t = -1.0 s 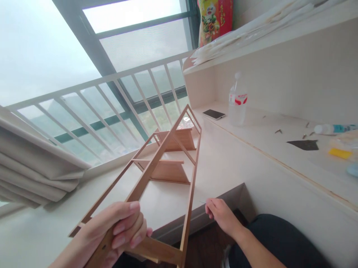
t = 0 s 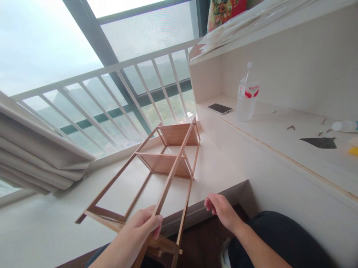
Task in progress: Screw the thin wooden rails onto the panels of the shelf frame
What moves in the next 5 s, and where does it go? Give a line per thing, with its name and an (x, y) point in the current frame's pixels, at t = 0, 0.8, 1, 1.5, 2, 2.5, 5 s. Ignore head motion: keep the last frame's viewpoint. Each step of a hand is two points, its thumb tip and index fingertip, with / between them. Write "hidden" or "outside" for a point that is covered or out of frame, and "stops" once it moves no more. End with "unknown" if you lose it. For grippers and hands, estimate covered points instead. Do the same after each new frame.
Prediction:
wooden ladder-like side rail frame: (179, 158) (183, 163) (183, 162) (184, 161) (183, 160) (185, 163) (190, 162)
silver hex key: hidden hidden hidden hidden hidden (204, 204) (194, 193)
left hand: (161, 214)/(156, 237) (171, 219)/(170, 235) (172, 217)/(170, 236) (171, 218)/(164, 231) (170, 213)/(161, 230) (120, 239)/(127, 248) (163, 240)/(165, 246)
right hand: (209, 194)/(206, 208) (207, 196)/(206, 211) (208, 196)/(206, 211) (207, 197)/(206, 212) (207, 196)/(206, 212) (207, 199)/(205, 213) (195, 191)/(191, 192)

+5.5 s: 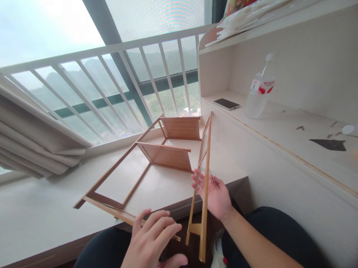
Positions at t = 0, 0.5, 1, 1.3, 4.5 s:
wooden ladder-like side rail frame: (208, 158) (213, 159) (195, 159) (194, 162) hidden
silver hex key: (213, 177) (217, 177) (199, 180) hidden hidden
left hand: (180, 254)/(179, 229) (172, 229)/(170, 227) (179, 226)/(178, 226) (170, 238)/(175, 227) unknown
right hand: (212, 175)/(206, 180) (216, 177)/(219, 187) (200, 179)/(196, 187) (201, 179)/(196, 186) unknown

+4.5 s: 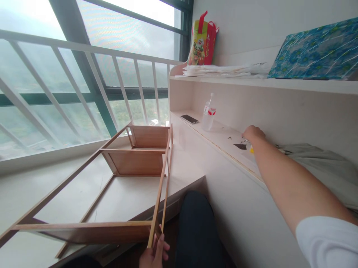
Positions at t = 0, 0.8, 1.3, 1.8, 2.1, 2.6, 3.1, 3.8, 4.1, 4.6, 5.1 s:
silver hex key: hidden hidden (174, 208) (165, 208) (165, 206) hidden hidden (174, 206) (180, 212) (180, 219) (180, 221)
small metal screw: hidden (212, 139) hidden hidden hidden hidden hidden hidden (164, 216) (165, 224) (164, 227)

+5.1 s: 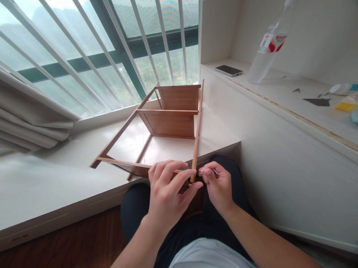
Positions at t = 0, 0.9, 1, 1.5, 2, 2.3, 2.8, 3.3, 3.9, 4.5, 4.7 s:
silver hex key: (215, 173) (209, 203) (208, 202) (216, 174) (214, 177) (212, 175) (211, 174) (212, 177) (212, 177) (215, 174) (218, 176)
small metal screw: (199, 174) (194, 205) (194, 204) (202, 172) (199, 175) (197, 177) (195, 174) (195, 176) (194, 175) (196, 172) (198, 172)
left hand: (198, 181)/(196, 175) (195, 206)/(198, 212) (197, 205)/(198, 212) (191, 176)/(201, 184) (198, 179)/(201, 195) (196, 182)/(199, 197) (183, 172)/(195, 181) (184, 170)/(197, 179) (179, 182)/(182, 174) (187, 171)/(187, 172) (188, 170)/(189, 172)
right hand: (206, 169)/(202, 173) (196, 214)/(192, 209) (195, 210)/(193, 208) (203, 172)/(203, 175) (200, 176)/(200, 178) (196, 179)/(198, 178) (194, 176)/(196, 175) (195, 177)/(197, 177) (194, 176)/(196, 177) (195, 173)/(198, 172) (197, 172)/(200, 172)

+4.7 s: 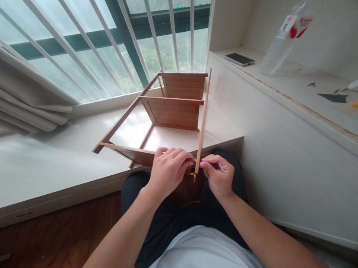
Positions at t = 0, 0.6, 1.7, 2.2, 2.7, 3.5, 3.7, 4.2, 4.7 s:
left hand: (191, 159)/(191, 162) (193, 159)/(193, 160) (201, 171)/(194, 162) (188, 159)/(191, 159) (188, 158)/(190, 157) (190, 158)/(192, 158) (189, 158)/(193, 158) (191, 158)/(194, 158) (188, 160)/(194, 154)

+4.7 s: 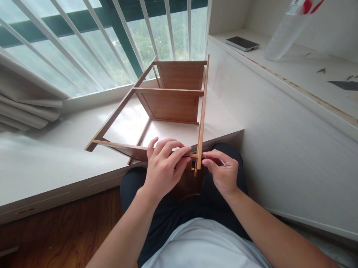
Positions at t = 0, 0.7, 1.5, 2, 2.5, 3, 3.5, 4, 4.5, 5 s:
silver hex key: (223, 162) (224, 164) (215, 177) (221, 170) (226, 164) (221, 160) (219, 158) (217, 159) stops
left hand: (186, 156)/(191, 150) (183, 185)/(188, 183) (218, 177)/(218, 184) (217, 166)/(216, 171) (219, 161)/(219, 162) (216, 157)/(214, 157) (214, 157)/(212, 156) (212, 158)/(211, 157) (211, 158)/(211, 160) (212, 157)/(211, 157)
right hand: (200, 159)/(202, 156) (206, 160)/(206, 156) (226, 172)/(218, 186) (227, 172)/(226, 173) (233, 168)/(231, 167) (228, 164)/(226, 161) (227, 160)/(223, 158) (224, 162)/(221, 160) (220, 155)/(222, 162) (221, 154)/(222, 161)

